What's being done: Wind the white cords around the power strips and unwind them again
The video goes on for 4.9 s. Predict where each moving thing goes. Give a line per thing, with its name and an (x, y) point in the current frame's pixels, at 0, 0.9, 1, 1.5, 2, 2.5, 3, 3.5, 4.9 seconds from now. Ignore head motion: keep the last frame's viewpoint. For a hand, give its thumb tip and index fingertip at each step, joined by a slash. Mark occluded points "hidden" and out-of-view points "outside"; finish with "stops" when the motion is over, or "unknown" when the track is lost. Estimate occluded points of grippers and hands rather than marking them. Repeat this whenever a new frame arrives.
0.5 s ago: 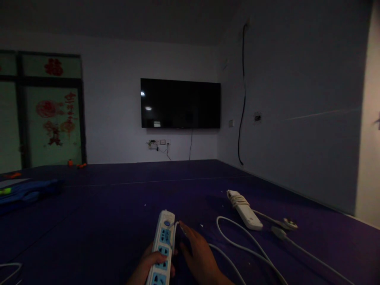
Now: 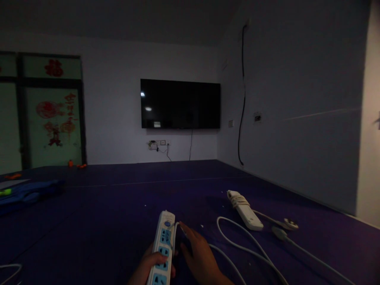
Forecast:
white power strip with blue sockets and cord: (163, 251) (163, 251) (163, 251) (163, 251) (163, 251) (162, 252) (149, 252) (148, 253) (143, 249)
left hand: (166, 255)/(172, 249) (166, 255)/(172, 250) (167, 254)/(172, 250) (166, 253)/(172, 251) (166, 255)/(172, 251) (165, 247)/(170, 249) (157, 237)/(156, 240) unknown
right hand: (186, 247)/(179, 225) (186, 248)/(179, 225) (186, 248)/(179, 225) (186, 247)/(179, 225) (186, 239)/(179, 226) (192, 226)/(190, 236) (207, 220)/(203, 230) (202, 222)/(199, 232) (196, 224)/(194, 234)

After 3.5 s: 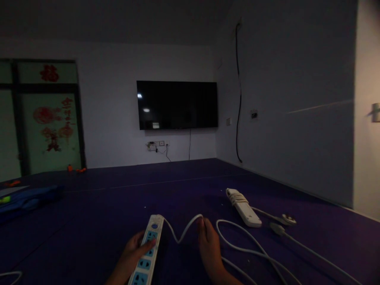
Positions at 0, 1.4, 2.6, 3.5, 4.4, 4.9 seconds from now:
white power strip with blue sockets and cord: (147, 254) (142, 251) (138, 248) (135, 252) (139, 244) (136, 252)
right hand: (201, 221)/(198, 232) (195, 223)/(193, 234) (193, 233)/(191, 218) (204, 190)/(204, 197) (186, 157)/(187, 156) (155, 206)/(151, 188)

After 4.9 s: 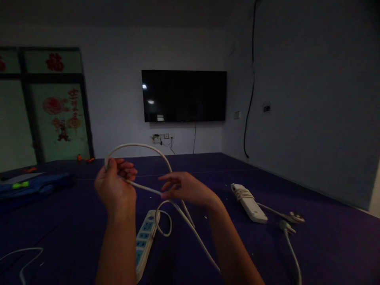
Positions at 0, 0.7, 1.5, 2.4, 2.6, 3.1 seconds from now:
white power strip with blue sockets and cord: (144, 241) (142, 244) (150, 235) (143, 241) stops
left hand: (115, 157)/(121, 162) (76, 173)/(74, 172) (175, 178)/(176, 178) (113, 156)/(114, 159) (121, 156)/(121, 159) (150, 163)/(149, 164)
right hand: (162, 198)/(158, 180) (167, 170)/(167, 185) (169, 163)/(165, 161) (166, 187)/(163, 189) (159, 192)/(156, 195) (180, 224)/(168, 212)

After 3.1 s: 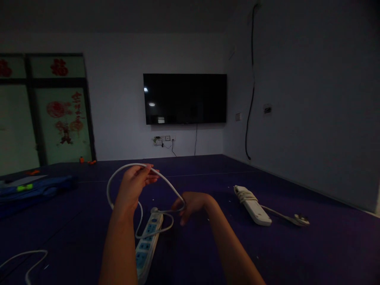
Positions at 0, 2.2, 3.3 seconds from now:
white power strip with blue sockets and cord: (147, 244) (155, 237) (158, 233)
left hand: (154, 165)/(153, 167) (149, 159)/(148, 157) (194, 202)/(182, 164)
right hand: (183, 226)/(172, 215) (158, 232)/(146, 207) (235, 144)/(231, 147)

